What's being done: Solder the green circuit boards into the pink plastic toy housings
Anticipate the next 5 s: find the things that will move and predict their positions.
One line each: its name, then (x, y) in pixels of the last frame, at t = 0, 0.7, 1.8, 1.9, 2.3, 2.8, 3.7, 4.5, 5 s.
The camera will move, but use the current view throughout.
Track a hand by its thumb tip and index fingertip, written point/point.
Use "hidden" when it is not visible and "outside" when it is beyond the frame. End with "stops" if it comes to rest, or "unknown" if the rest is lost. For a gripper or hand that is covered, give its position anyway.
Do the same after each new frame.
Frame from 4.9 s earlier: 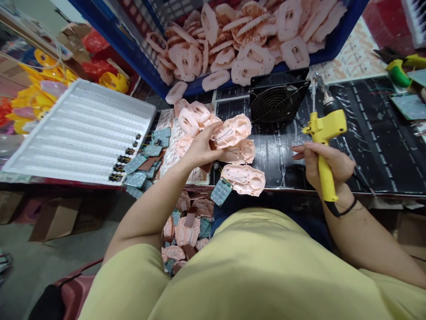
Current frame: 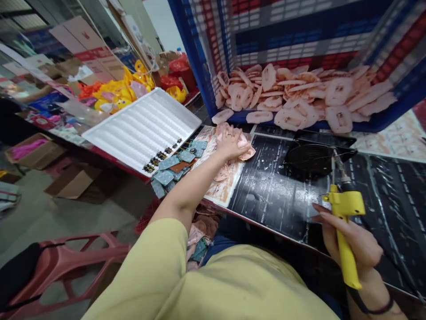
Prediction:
pink plastic toy housing: hidden hidden hidden (220, 132) (262, 202) (277, 215) stops
pink plastic toy housing: hidden (235, 140) (223, 116) (222, 113) (280, 193) (259, 174) (273, 185) stops
pink plastic toy housing: (246, 152) (246, 152) (246, 152) (246, 152) (246, 152) (246, 152) (241, 149) (255, 168) (255, 168)
pink plastic toy housing: hidden (231, 132) (231, 132) (231, 132) (231, 132) (231, 132) (231, 132) (233, 131) (243, 147)
left hand: (249, 148)/(241, 131) (241, 148)/(244, 141) unknown
right hand: (322, 218)/(321, 209) (326, 221)/(324, 218) (321, 219)/(321, 218) (321, 219)/(321, 217) (323, 219)/(321, 219) (325, 221)/(325, 220) stops

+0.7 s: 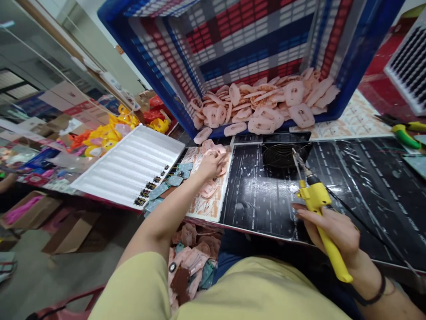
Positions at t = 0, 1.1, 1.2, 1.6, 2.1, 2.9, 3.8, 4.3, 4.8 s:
pink plastic toy housing: hidden hidden (198, 153) (249, 210) (265, 219) stops
pink plastic toy housing: (217, 156) (199, 138) (196, 136) (262, 197) (242, 183) (256, 191) stops
pink plastic toy housing: (220, 166) (220, 166) (220, 166) (220, 166) (220, 166) (221, 164) (239, 178) stops
pink plastic toy housing: (208, 145) (208, 145) (208, 145) (208, 145) (208, 145) (208, 145) (212, 149) (225, 161) (227, 167)

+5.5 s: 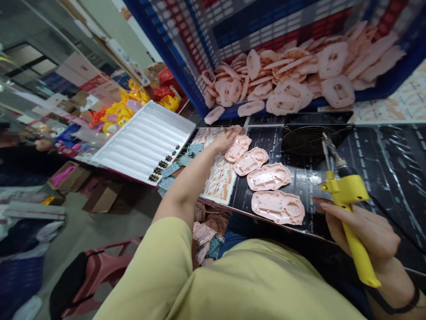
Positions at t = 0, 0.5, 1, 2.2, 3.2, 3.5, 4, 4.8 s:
yellow soldering gun: (346, 196) (342, 193) (338, 191) (323, 222) (300, 206) (304, 206) (311, 200) (312, 202)
pink plastic toy housing: (229, 145) (233, 137) stops
green circuit board with brown back: hidden (197, 149) (187, 136) (254, 241) hidden hidden (252, 239) (269, 243)

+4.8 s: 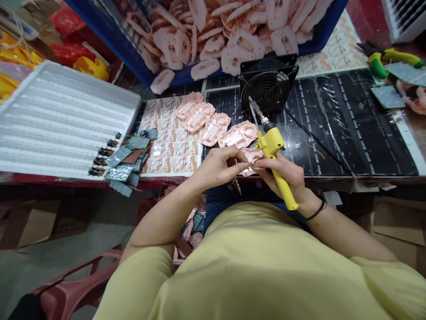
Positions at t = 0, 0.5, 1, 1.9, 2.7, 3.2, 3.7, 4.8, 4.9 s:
yellow soldering gun: (270, 146) (279, 142) (279, 147) (291, 172) (303, 172) (293, 180) hidden (306, 165) (309, 162)
green circuit board with brown back: (237, 186) (242, 187) (229, 184) (221, 185) stops
left hand: (248, 165)/(246, 168) (251, 169)/(251, 170) (239, 162)/(240, 164) (239, 159)/(237, 160) (238, 160)/(239, 162) (243, 166)/(239, 168) stops
right hand: (257, 170)/(257, 166) (260, 168)/(265, 161) (264, 173)/(265, 170) (296, 186)/(303, 180) (305, 185)/(317, 166) (296, 197)/(303, 192) unknown

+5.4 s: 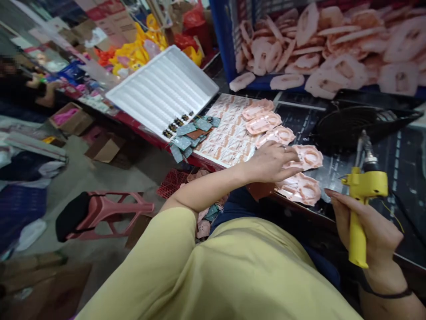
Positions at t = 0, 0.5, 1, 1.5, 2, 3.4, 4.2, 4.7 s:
yellow soldering gun: (364, 189) (326, 179) (326, 178) (325, 177) (312, 141) (338, 183) (353, 178) (340, 174)
pink plastic toy housing: (298, 188) (290, 186) (290, 185) (288, 185) (292, 185) stops
pink plastic toy housing: (304, 158) (304, 158) (304, 158) (304, 158) (284, 157) (290, 160) stops
green circuit board with brown back: hidden (201, 123) (203, 125) (200, 109) (264, 158) hidden hidden hidden
left hand: (303, 171)/(300, 164) (244, 135)/(245, 136) (199, 120)/(195, 120) (200, 78)/(198, 91) (275, 153)/(277, 155) (284, 158)/(281, 159) (284, 153)/(284, 154) (284, 153)/(281, 156)
right hand: (332, 201)/(334, 189) (301, 197)/(302, 188) (303, 196)/(303, 189) (301, 193)/(300, 184) (296, 167)/(296, 157) (338, 199)/(346, 194) (356, 192)/(367, 179) (347, 187)/(351, 181)

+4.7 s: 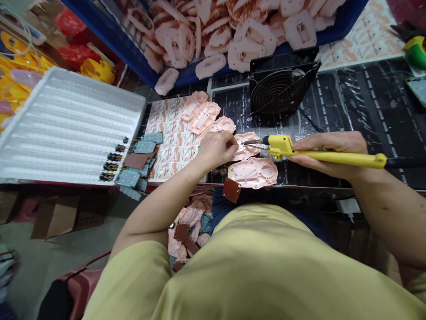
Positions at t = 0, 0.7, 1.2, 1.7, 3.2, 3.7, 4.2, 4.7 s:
yellow soldering gun: (282, 148) (289, 142) (281, 143) (275, 143) (265, 151) (262, 154) (236, 132) (255, 132)
green circuit board with brown back: (144, 147) (144, 147) (144, 147) (144, 147) (135, 138) (132, 137) (179, 147) (224, 173)
left hand: (234, 145)/(235, 148) (234, 147)/(235, 148) (230, 139)/(231, 130) (134, 145)/(140, 139) (127, 136)/(130, 138) (124, 135)/(128, 136) (168, 133)/(175, 138) (206, 170)/(212, 173)
right hand: (290, 159)/(292, 150) (298, 153)/(304, 140) unknown

